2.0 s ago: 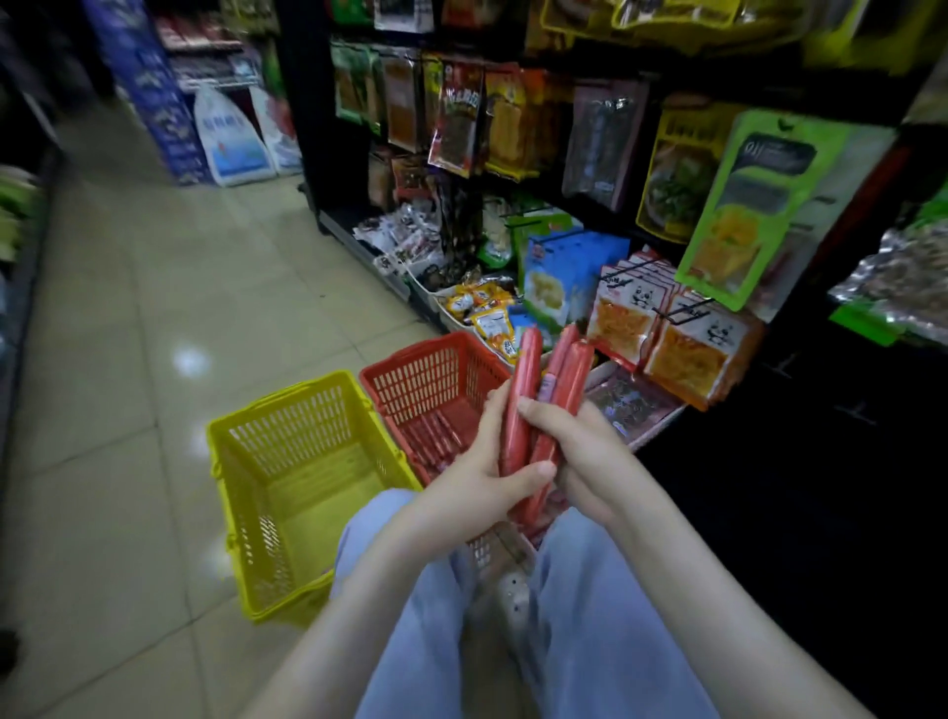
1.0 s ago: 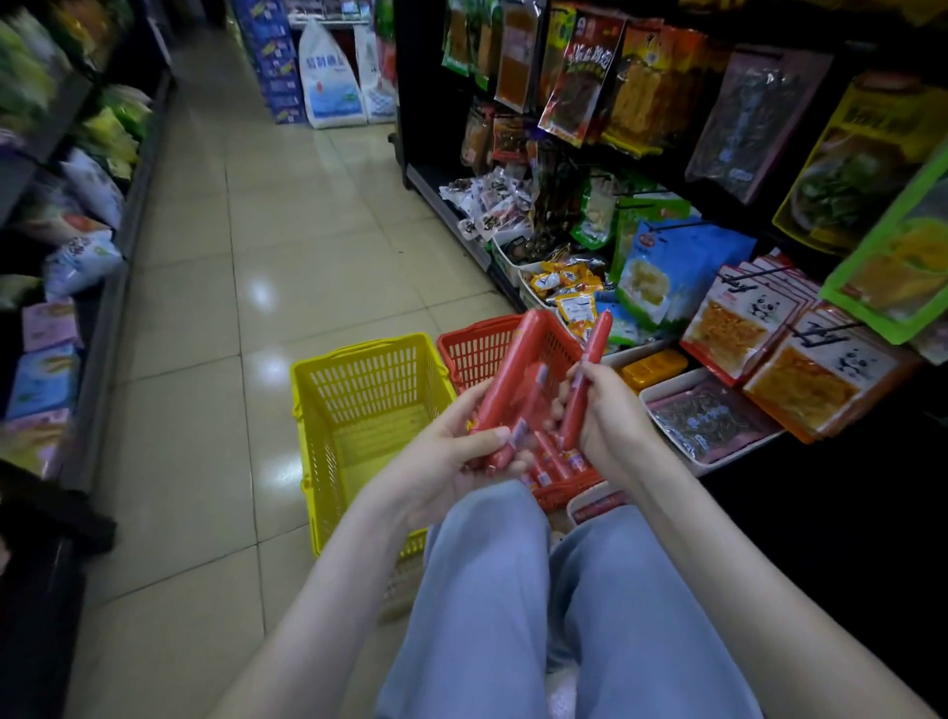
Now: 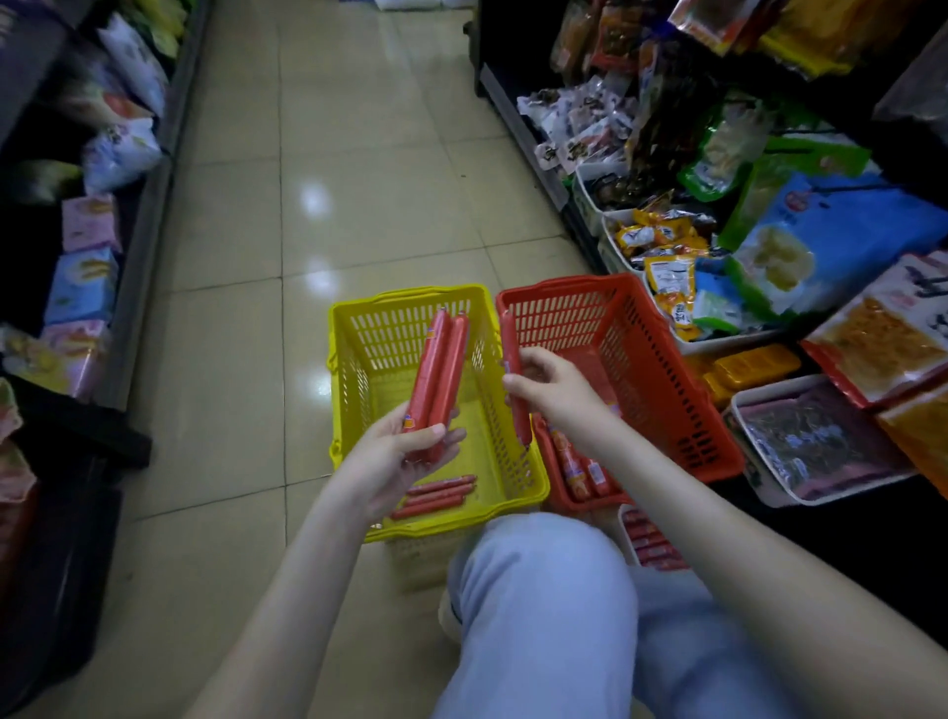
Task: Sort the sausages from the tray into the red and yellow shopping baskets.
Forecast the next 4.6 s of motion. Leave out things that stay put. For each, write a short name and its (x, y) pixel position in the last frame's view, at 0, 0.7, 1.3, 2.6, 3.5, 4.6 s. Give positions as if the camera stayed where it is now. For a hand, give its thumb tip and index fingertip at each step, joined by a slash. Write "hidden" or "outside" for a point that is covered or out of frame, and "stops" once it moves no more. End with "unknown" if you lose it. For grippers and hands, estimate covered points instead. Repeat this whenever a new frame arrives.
thin red sausage: (515, 377) (423, 473) (450, 474) stops
pair of red sausages: (437, 383) (392, 417) (481, 356) (552, 384) hidden hidden
bunch of three red sausages: hidden hidden hidden hidden (683, 542) (706, 558)
left hand: (440, 433)/(443, 403) (402, 439)/(399, 424) (497, 386)/(490, 365) (535, 381)/(529, 365) (603, 528)/(630, 488) (637, 512)/(638, 477)
right hand: (496, 380)/(495, 366) (432, 465)/(427, 464) (470, 372)/(479, 357) (557, 411)/(553, 383) (682, 590)/(666, 543) (706, 574)/(707, 556)

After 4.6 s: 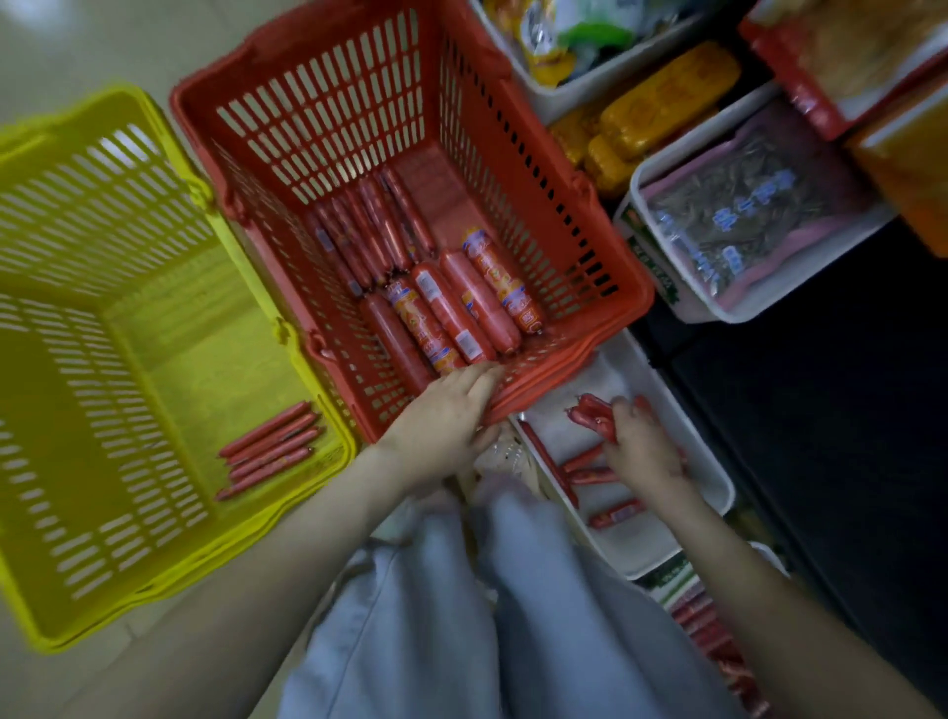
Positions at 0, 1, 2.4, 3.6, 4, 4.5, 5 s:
bunch of three red sausages: (615, 422) hidden hidden (309, 212) (304, 216) hidden hidden

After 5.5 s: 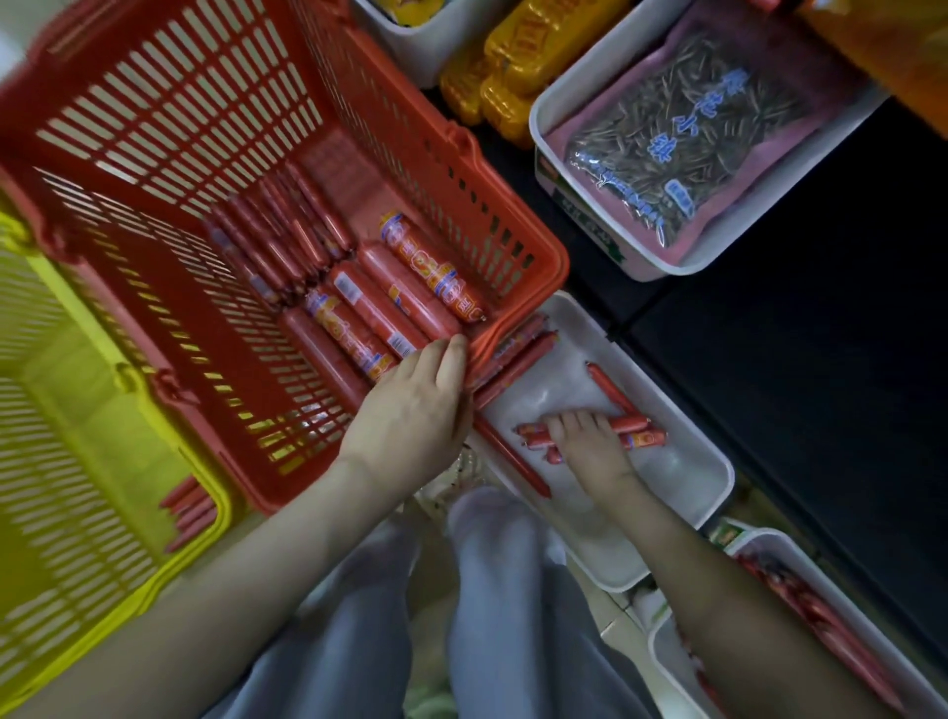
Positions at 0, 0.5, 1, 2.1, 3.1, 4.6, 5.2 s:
bunch of three red sausages: (592, 436) (700, 369) hidden hidden hidden (188, 237) (226, 232)
left hand: (464, 394)/(445, 343) (390, 352)/(384, 317) unknown
right hand: (574, 458)/(563, 433) (680, 388)/(700, 327) unknown

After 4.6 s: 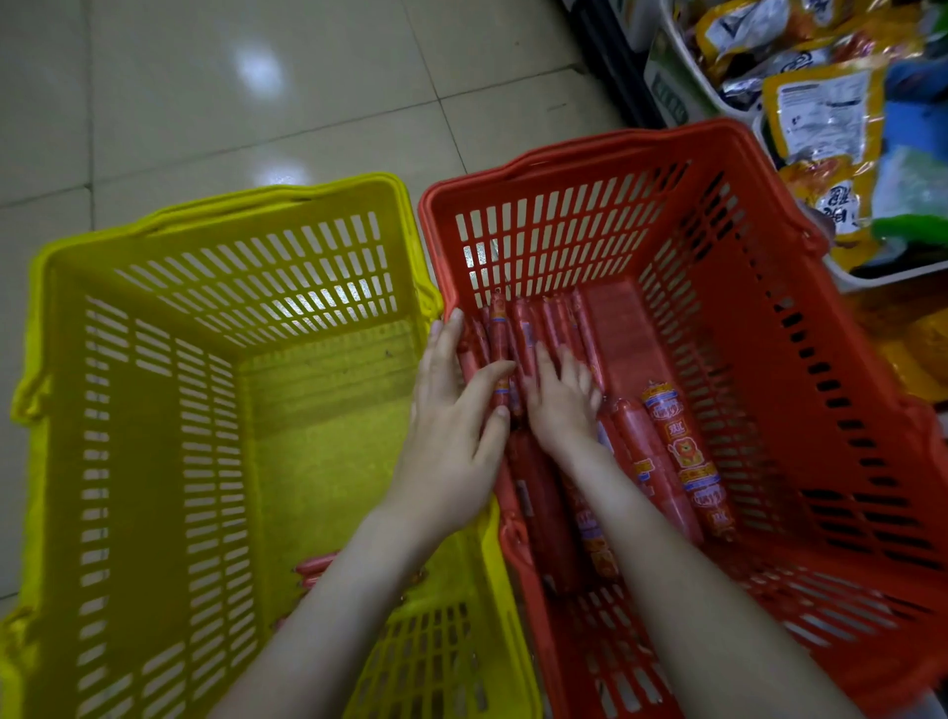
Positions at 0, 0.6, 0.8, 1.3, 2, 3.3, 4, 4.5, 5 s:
bunch of three red sausages: (530, 353) (554, 357) (552, 357) (547, 354) (548, 354) hidden hidden hidden hidden
thin red sausage: hidden hidden hidden hidden hidden (490, 464) (353, 551) stops
left hand: (502, 395)/(510, 361) (500, 398)/(513, 366) (502, 400)/(514, 367) (500, 399)/(513, 367) (499, 400)/(513, 369) (445, 519)/(441, 468) (370, 577)/(383, 533) outside/(794, 590) (757, 690)/(773, 632)
right hand: (530, 375)/(542, 339) (573, 382)/(593, 359) (562, 386)/(584, 347) (530, 397)/(527, 361) (503, 418)/(492, 371) (560, 520)/(522, 446) (431, 590)/(416, 547) outside outside/(760, 682)

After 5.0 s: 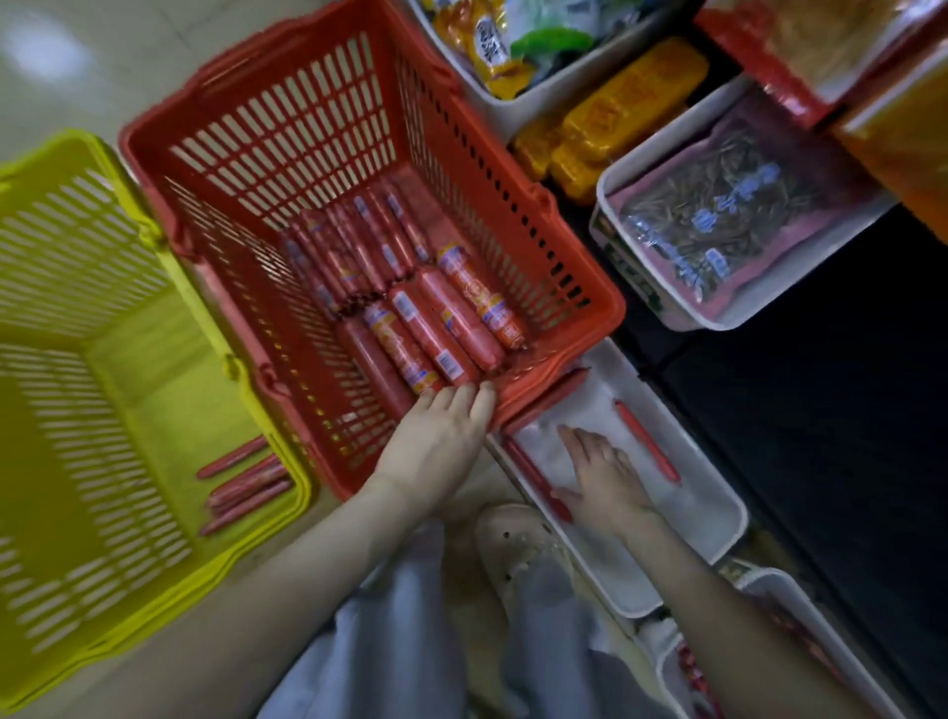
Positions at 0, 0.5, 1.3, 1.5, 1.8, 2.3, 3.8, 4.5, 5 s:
thin red sausage: hidden hidden hidden hidden hidden hidden (123, 653) (151, 478) (238, 450)
labeled red sausage: hidden hidden (574, 457) (590, 470) (616, 438) hidden hidden outside outside
pair of red sausages: hidden hidden (574, 440) (589, 453) (630, 417) hidden hidden outside (30, 456)
left hand: (469, 421)/(483, 384) (465, 417)/(472, 395) (460, 418)/(468, 401) (460, 419)/(469, 401) (499, 428)/(482, 372) unknown
right hand: (558, 506)/(562, 438) (599, 493)/(574, 447) (573, 464)/(553, 420) (602, 484)/(583, 459) (619, 455)/(629, 433) unknown

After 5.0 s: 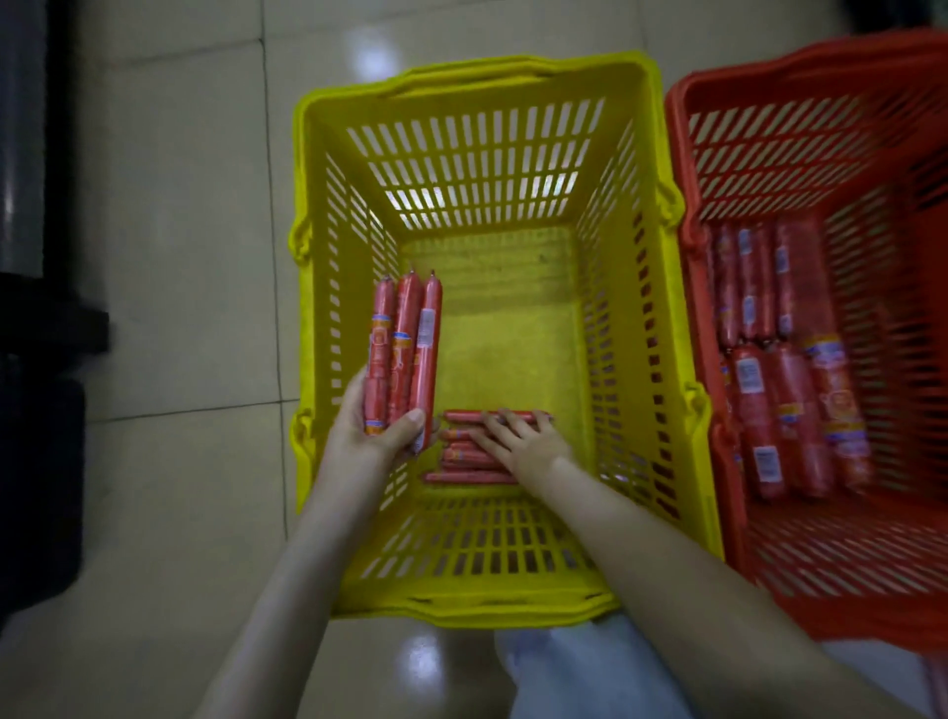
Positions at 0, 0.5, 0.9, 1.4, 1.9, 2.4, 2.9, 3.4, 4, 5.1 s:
labeled red sausage: (379, 356) (466, 356) (481, 400) (468, 381) (559, 227) (653, 223) (638, 250) (502, 427) (513, 442) (513, 442)
pair of red sausages: (415, 359) (502, 364) (539, 375) (509, 390) (592, 235) (726, 274) (703, 274) (707, 279) stops
left hand: (420, 408)/(390, 359) (480, 391)/(471, 362) (478, 411)/(469, 410) (477, 403)/(476, 400) (617, 293)/(596, 234) (660, 282)/(641, 230) (633, 312)/(624, 259) (491, 445)/(492, 417) outside (883, 599)/(893, 564)
right hand: (515, 454)/(475, 420) (494, 362)/(494, 356) (537, 377)/(549, 362) (493, 405)/(496, 399) (583, 263)/(578, 234) (705, 308)/(719, 281) (688, 305)/(713, 261) (661, 313)/(669, 241) outside (939, 664)/(944, 651)

